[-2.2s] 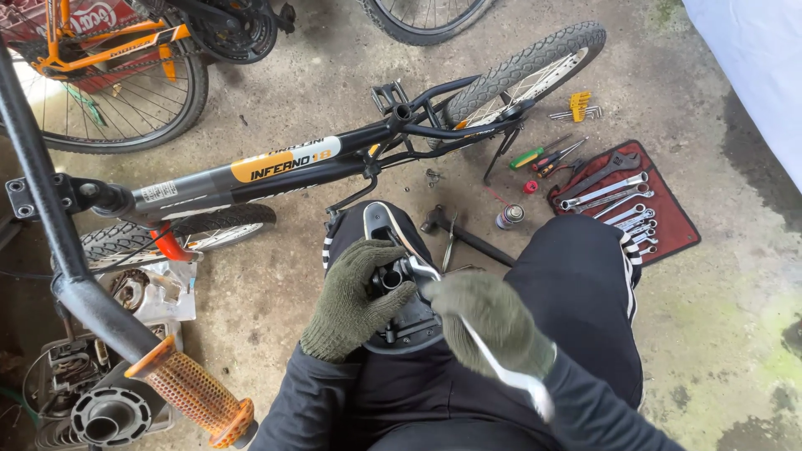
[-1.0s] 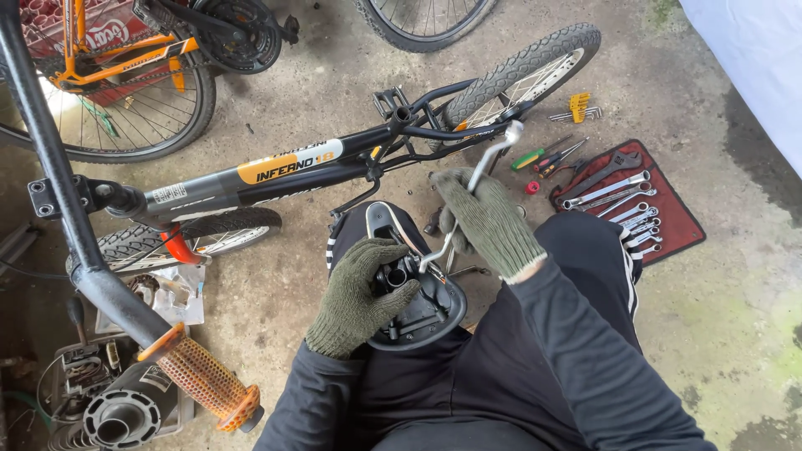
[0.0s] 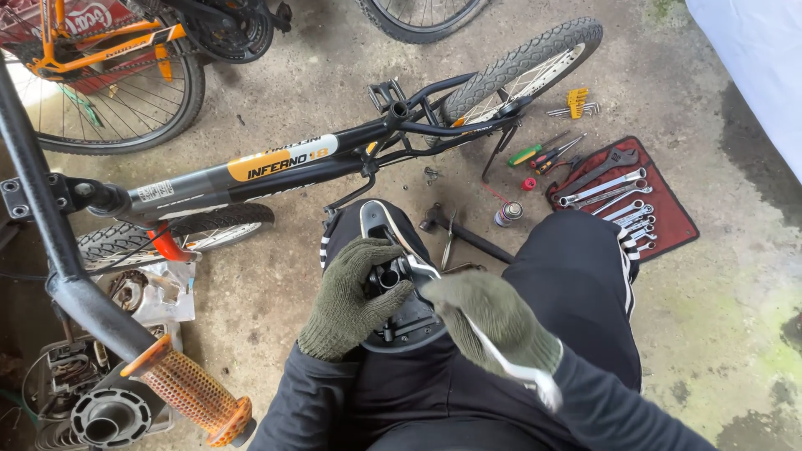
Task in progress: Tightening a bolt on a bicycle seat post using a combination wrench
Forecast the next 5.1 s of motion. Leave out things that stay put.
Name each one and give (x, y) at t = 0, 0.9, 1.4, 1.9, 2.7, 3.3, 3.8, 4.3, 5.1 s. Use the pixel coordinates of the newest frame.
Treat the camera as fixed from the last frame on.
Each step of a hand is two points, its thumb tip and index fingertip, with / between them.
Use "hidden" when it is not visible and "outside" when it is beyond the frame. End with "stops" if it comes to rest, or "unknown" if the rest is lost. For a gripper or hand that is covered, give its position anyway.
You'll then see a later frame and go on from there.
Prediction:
silver offset ring wrench: (474, 328) (517, 268) (456, 190) (408, 178) (479, 333) (522, 319) (512, 245) (454, 188) (478, 323)
left hand: (415, 284)/(404, 246) (426, 280)/(408, 243) (420, 285)/(409, 241) (413, 287)/(411, 240) (421, 297)/(416, 258) (415, 293)/(411, 256) (426, 284)/(415, 241) stops
right hand: (436, 305)/(428, 295) (490, 254)/(474, 232) (444, 171)/(442, 178) (396, 182)/(394, 184) (457, 333)/(445, 321) (490, 299)/(487, 287) (491, 225)/(467, 219) (456, 160)/(444, 180) (429, 285)/(427, 278)

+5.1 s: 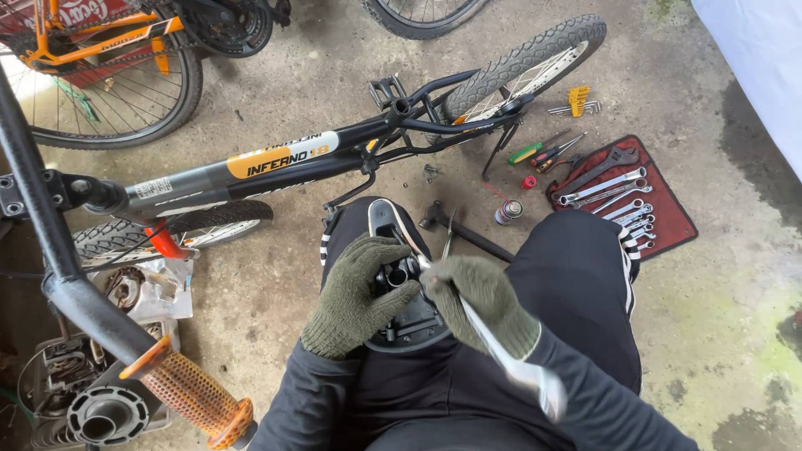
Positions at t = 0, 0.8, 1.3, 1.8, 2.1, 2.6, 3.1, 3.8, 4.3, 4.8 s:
silver offset ring wrench: (477, 326) (485, 337) (478, 287) (473, 288) (473, 298) (473, 303) (473, 301) (543, 249) (481, 199) (449, 185)
right hand: (429, 286)/(427, 279) (447, 319)/(439, 296) (435, 267)/(433, 250) (435, 271)/(429, 252) (439, 271)/(432, 239) (430, 284)/(425, 267) (443, 274)/(438, 252) (495, 223)/(473, 214) (457, 202)/(453, 195) (438, 199)/(427, 190)

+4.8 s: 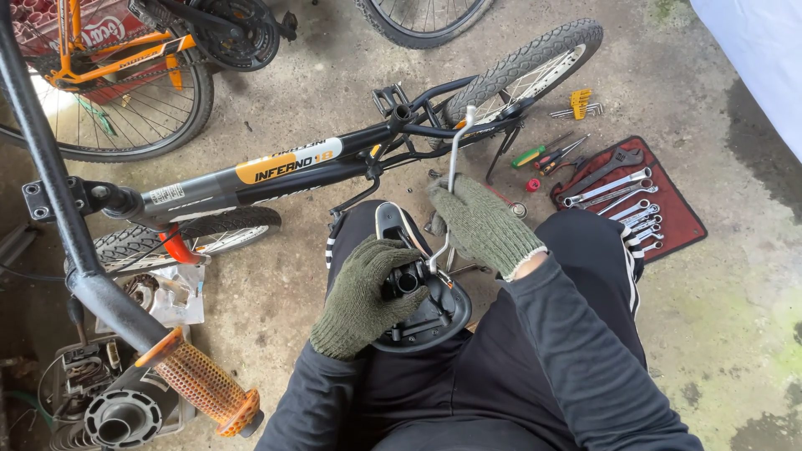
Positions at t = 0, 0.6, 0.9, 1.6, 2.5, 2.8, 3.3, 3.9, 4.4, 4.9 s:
silver offset ring wrench: (451, 188) (474, 228) (472, 341) (531, 301) (466, 196) (475, 208) (476, 330) (529, 254) (484, 202) (473, 192)
left hand: (427, 297)/(420, 246) (431, 288)/(422, 250) (429, 294)/(420, 261) (433, 292)/(426, 254) (438, 292)/(425, 257) (436, 283)/(426, 249) (425, 283)/(419, 254) (438, 282)/(422, 249) stops
right hand: (440, 201)/(430, 193) (443, 242)/(435, 236) (453, 327)/(440, 321) (499, 269)/(482, 253) (443, 198)/(437, 201) (453, 219)/(446, 205) (463, 335)/(439, 319) (502, 228)/(483, 223) (461, 198)/(449, 190) (451, 185)/(435, 185)

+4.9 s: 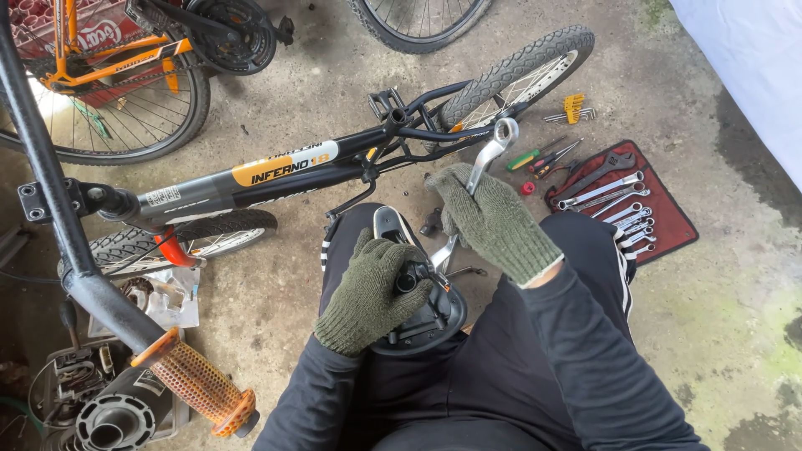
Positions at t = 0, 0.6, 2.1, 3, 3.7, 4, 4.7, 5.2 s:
silver offset ring wrench: (469, 195) (463, 202) (468, 335) (502, 227) (470, 200) (453, 197) (454, 190) (465, 198)
left hand: (436, 284)/(419, 249) (435, 287)/(418, 254) (418, 288)/(415, 260) (427, 281)/(415, 249) (430, 287)/(414, 254) stops
right hand: (447, 189)/(431, 188) (445, 211)/(427, 194) (459, 348)/(438, 335) (496, 189)/(480, 200) (464, 180)/(462, 168) (432, 174)/(442, 180) (448, 177)/(454, 175) (460, 163)/(462, 174)

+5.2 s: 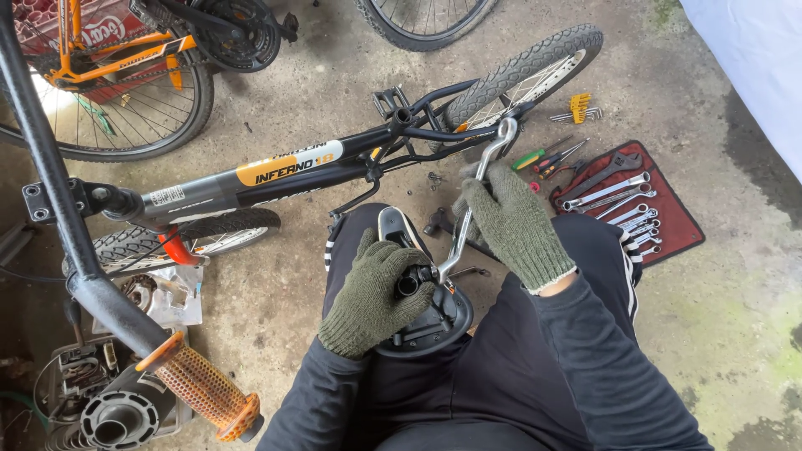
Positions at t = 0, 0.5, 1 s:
silver offset ring wrench: (471, 200) (476, 209) (515, 286)
right hand: (467, 165)/(469, 176) (457, 204)/(464, 185) (495, 279)/(493, 272)

